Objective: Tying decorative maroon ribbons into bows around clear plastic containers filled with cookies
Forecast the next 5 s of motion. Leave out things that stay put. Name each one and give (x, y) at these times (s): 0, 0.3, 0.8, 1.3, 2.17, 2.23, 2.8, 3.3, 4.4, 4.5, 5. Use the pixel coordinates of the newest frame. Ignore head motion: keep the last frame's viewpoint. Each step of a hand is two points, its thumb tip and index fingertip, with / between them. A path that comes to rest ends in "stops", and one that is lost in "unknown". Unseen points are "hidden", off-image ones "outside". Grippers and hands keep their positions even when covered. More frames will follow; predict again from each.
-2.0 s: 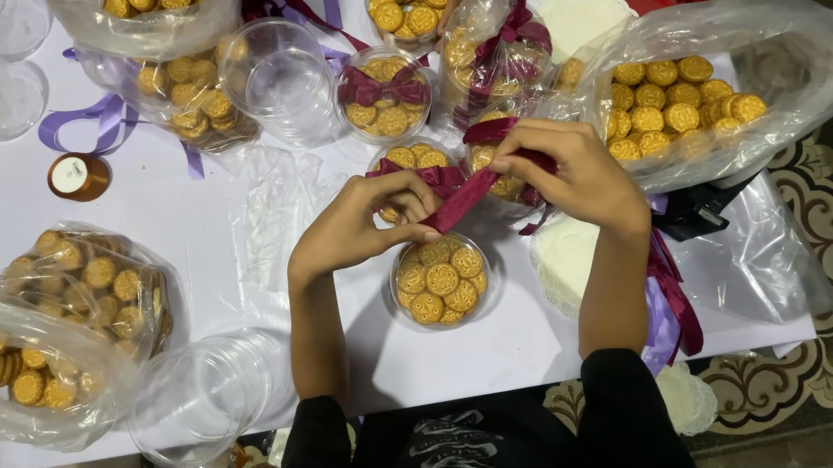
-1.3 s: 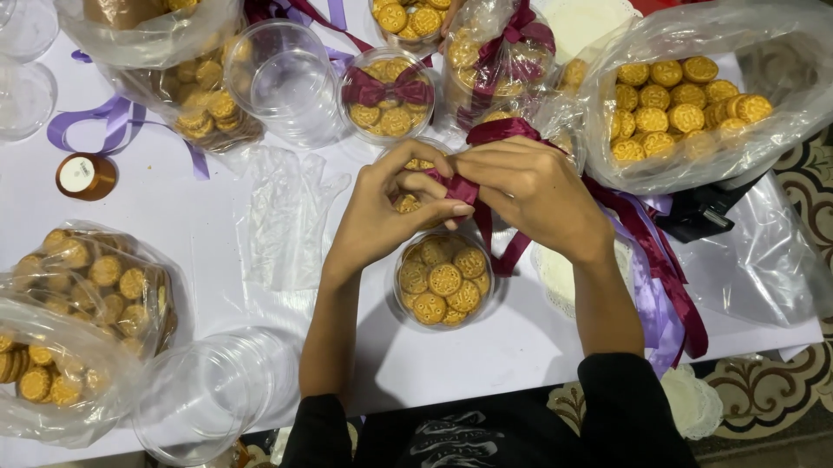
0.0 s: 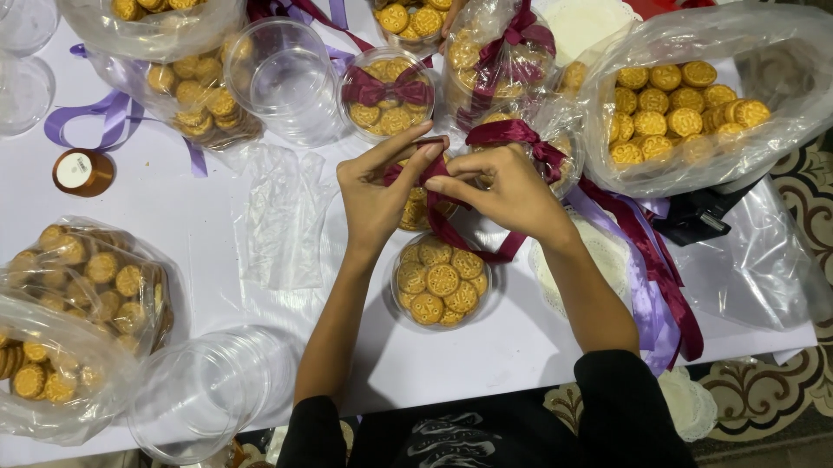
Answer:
maroon satin ribbon: (439, 195) (442, 192) (479, 177) (455, 189) (451, 200) (454, 204) (438, 187) (431, 174) (439, 205) (442, 201) (449, 161)
left hand: (430, 152)/(425, 123) (434, 151)/(438, 130) (447, 185)/(456, 161) (419, 194)/(415, 183) (403, 217)/(390, 202) (411, 214)/(400, 200) (426, 169)/(424, 149) (439, 169)/(408, 107) (449, 179)/(419, 107) (448, 183)/(422, 111) (430, 244)/(443, 163)
right hand: (437, 186)/(445, 184) (447, 204)/(462, 213) (488, 150)/(480, 171) (496, 182)/(500, 126) (497, 206)/(488, 154) (481, 214)/(474, 161) (442, 190)/(442, 174) (434, 207)/(450, 202) (468, 222)/(443, 209) (474, 213)/(445, 196) (474, 192)/(458, 156)

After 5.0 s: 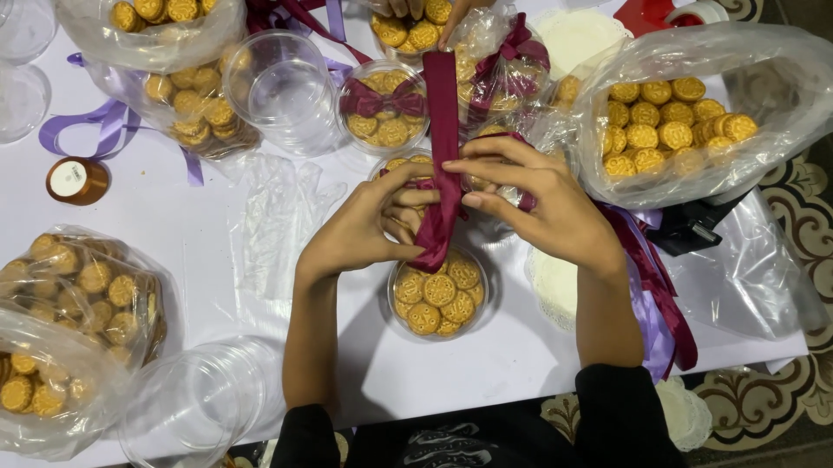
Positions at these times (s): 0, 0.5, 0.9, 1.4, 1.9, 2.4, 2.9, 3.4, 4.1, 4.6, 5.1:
maroon satin ribbon: (445, 175) (447, 190) (487, 204) (460, 234) (425, 200) (419, 198) (457, 251) (460, 252) (418, 218) (429, 174) (442, 172)
left hand: (427, 257)/(440, 177) (432, 259)/(428, 149) (430, 262)/(442, 161) (441, 274)/(441, 163) (440, 224)/(391, 130) (428, 195)/(379, 127) (440, 271)/(459, 186) (415, 299)/(456, 192) (406, 281)/(418, 154) (442, 213)/(397, 108) (439, 201)/(453, 157)
right hand: (470, 206)/(454, 171) (451, 197)/(477, 96) (502, 208)/(508, 133) (520, 217)/(544, 161) (443, 299)/(450, 268) (454, 249)/(462, 214) (485, 247)/(494, 223) (481, 221)/(481, 196) (464, 220)/(458, 191) (458, 192)/(457, 179) (454, 199)/(455, 181)

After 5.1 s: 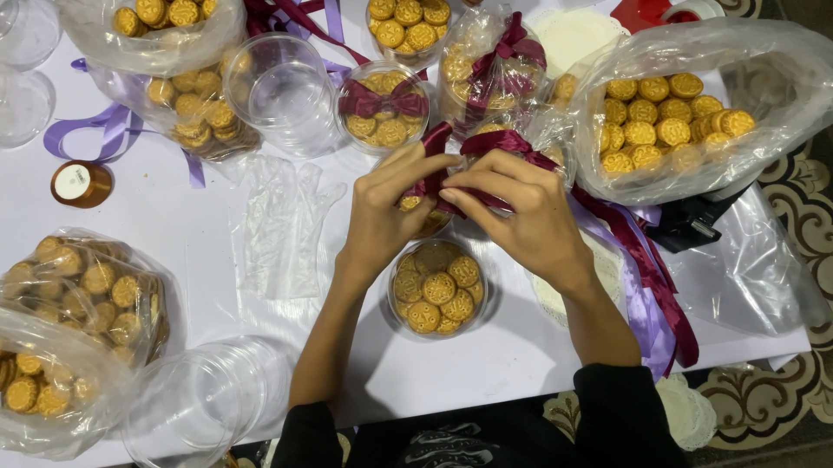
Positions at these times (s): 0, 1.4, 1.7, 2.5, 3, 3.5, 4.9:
maroon satin ribbon: (439, 169) (441, 189) (441, 189) (444, 192) (446, 201) (441, 196) (436, 192)
left hand: (437, 198)/(450, 154) (441, 215)/(417, 164) (444, 210)/(423, 152) (438, 220)/(443, 173) (446, 232)/(453, 193) (441, 233)/(438, 197) (437, 230)/(436, 197)
right hand: (450, 195)/(451, 178) (464, 208)/(462, 201) (469, 191)/(458, 155) (460, 184)/(457, 173) (456, 203)/(453, 189) (474, 206)/(454, 194) (440, 176)/(433, 160)

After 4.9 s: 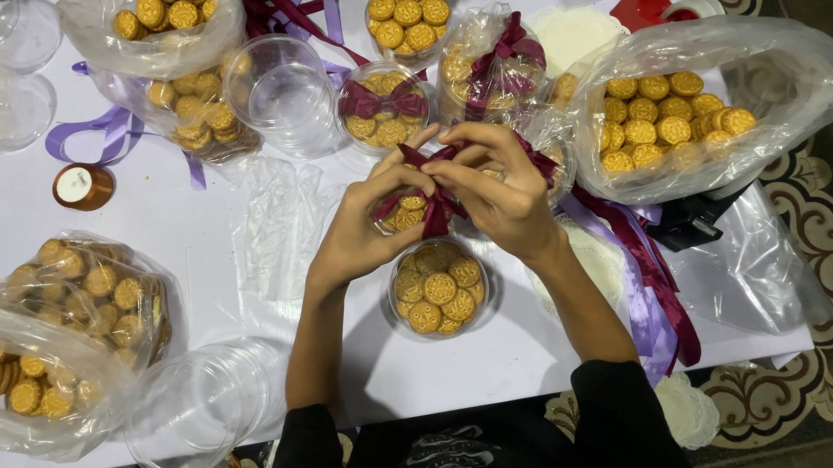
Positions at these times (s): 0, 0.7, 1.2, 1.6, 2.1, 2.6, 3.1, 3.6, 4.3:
maroon satin ribbon: (435, 192) (446, 193) (434, 191) (456, 212) (449, 205) (440, 206) (433, 193) (431, 190) (430, 204)
left hand: (435, 230)/(434, 197) (442, 233)/(438, 203) (434, 220)/(405, 159) (448, 246)/(448, 203) (439, 241)/(437, 196) (436, 232)/(433, 173) (434, 224)/(419, 164) (432, 225)/(422, 162) (426, 238)/(421, 178)
right hand: (438, 176)/(431, 161) (444, 222)/(447, 195) (433, 212)/(431, 194) (466, 264)/(464, 224) (455, 232)/(454, 214) (449, 226)/(448, 209) (436, 204)/(440, 183) (428, 208)/(430, 194) (437, 207)/(439, 188)

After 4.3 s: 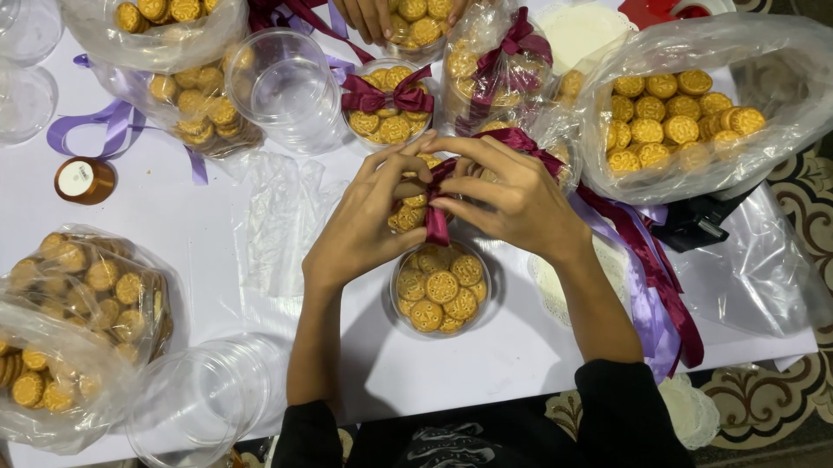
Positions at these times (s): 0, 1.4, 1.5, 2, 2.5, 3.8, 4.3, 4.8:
maroon satin ribbon: (436, 202) (444, 167) (446, 167) (437, 213) (448, 217) (455, 200) (486, 197) (446, 191)
left hand: (431, 236)/(427, 175) (447, 229)/(422, 171) (448, 236)/(421, 171) (429, 264)/(409, 197) (430, 231)/(425, 203) (439, 236)/(409, 215) (447, 229)/(439, 208) (396, 203)/(364, 184)
right hand: (443, 205)/(446, 186) (461, 183)/(451, 136) (469, 187)/(447, 141) (537, 157)/(516, 100) (489, 189)/(452, 159) (482, 165)/(473, 147) (534, 140)/(523, 141) (475, 169)/(469, 159)

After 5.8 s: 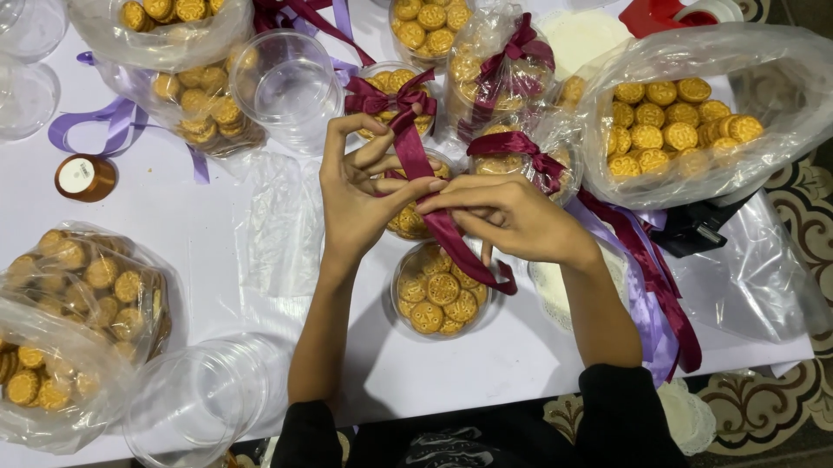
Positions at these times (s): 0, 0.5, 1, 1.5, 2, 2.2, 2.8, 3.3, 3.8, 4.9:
maroon satin ribbon: (431, 205) (462, 204) (458, 189) (415, 166) (449, 179) (445, 195) (451, 189) (446, 186) (454, 184) (441, 191)
left hand: (431, 175)/(383, 126) (441, 220)/(440, 167) (439, 258)/(457, 184) (418, 198)/(398, 123) (454, 208)/(453, 178) (465, 210)/(444, 187) (456, 215)/(445, 194) (450, 211)/(416, 203) (448, 209)/(437, 166) (437, 215)/(432, 190)
right hand: (452, 221)/(423, 206) (481, 173)/(467, 170) (473, 157)/(518, 94) (460, 190)/(467, 173) (448, 217)/(460, 207) (445, 241)/(446, 215) (465, 208)/(438, 179) (471, 211)/(471, 207) (467, 181)/(463, 166) (470, 201)/(462, 183)

